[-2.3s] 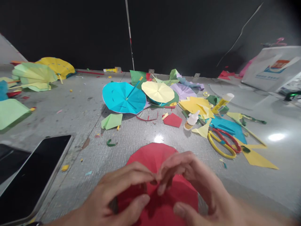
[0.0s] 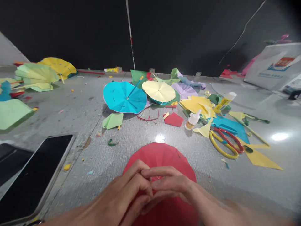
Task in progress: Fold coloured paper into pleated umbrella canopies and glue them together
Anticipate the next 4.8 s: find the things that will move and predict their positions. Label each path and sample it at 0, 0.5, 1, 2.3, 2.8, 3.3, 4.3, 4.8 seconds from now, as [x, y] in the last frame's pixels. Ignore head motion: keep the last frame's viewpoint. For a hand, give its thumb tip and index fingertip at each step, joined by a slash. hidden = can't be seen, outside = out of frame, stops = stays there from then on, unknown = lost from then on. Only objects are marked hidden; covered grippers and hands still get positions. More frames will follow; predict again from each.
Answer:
left hand: [142, 195]/[149, 203] [143, 195]/[150, 204] [150, 192]/[156, 181] [153, 192]/[157, 196] [154, 199]/[160, 210] [148, 193]/[156, 204] [154, 197]/[152, 200] [158, 200]/[159, 200]
right hand: [147, 202]/[139, 183] [153, 221]/[142, 189] [199, 197]/[167, 159] [205, 223]/[159, 166] [206, 215]/[159, 173] outside [210, 145]/[217, 201] outside

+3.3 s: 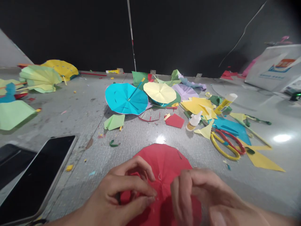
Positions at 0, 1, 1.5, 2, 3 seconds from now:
left hand: [151, 194]/[159, 205] [156, 198]/[154, 201] [160, 201]/[161, 201] [158, 201]/[160, 214] unknown
right hand: outside [212, 146]/[219, 203] outside [192, 206]/[185, 222] [171, 179]/[168, 185]

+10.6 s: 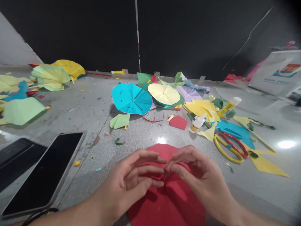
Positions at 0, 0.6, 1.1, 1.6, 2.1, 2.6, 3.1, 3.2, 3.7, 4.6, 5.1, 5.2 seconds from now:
red and green pleated paper canopy: [166, 184] [165, 184] [165, 184] [164, 183] [164, 179] [164, 172] [174, 176] [194, 164] [173, 164] [169, 157] [170, 156] [167, 153]
left hand: [159, 178]/[159, 160] [157, 179]/[158, 169] [154, 179]/[158, 171] [152, 200]/[167, 193] [156, 195]/[162, 194] [155, 177]/[152, 183] [127, 152]/[147, 157] [126, 156]/[148, 155] [146, 152]/[143, 156] [147, 149]/[145, 155] [150, 156]/[149, 162] [149, 154]/[149, 153]
right hand: [172, 165]/[172, 162] [174, 171]/[160, 159] [171, 210]/[158, 171] [162, 212]/[148, 196] [166, 213]/[151, 191] [172, 208]/[155, 184] [220, 169]/[205, 175] [220, 149]/[209, 165] [192, 148]/[188, 150] [188, 147]/[183, 146] [188, 150]/[182, 140] [188, 150]/[183, 134]

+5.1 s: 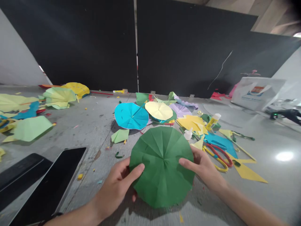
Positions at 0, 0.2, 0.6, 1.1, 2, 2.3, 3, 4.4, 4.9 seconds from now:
red and green pleated paper canopy: [163, 164] [161, 163] [165, 163] [163, 156] [163, 161] [164, 165] [165, 191] [163, 205] [154, 195]
left hand: [147, 164]/[146, 171] [146, 162]/[146, 164] [142, 162]/[143, 151] [144, 163]/[144, 154] [143, 159]/[142, 158] [148, 165]/[152, 161] [146, 171]/[146, 173] [161, 199]/[141, 209] [155, 178]/[146, 195]
right hand: [177, 159]/[174, 151] [177, 159]/[175, 146] [183, 153]/[183, 141] [184, 150]/[179, 147] [184, 159]/[178, 153] [184, 159]/[180, 160] [193, 160]/[187, 174] [171, 168]/[167, 169] [169, 181]/[162, 173]

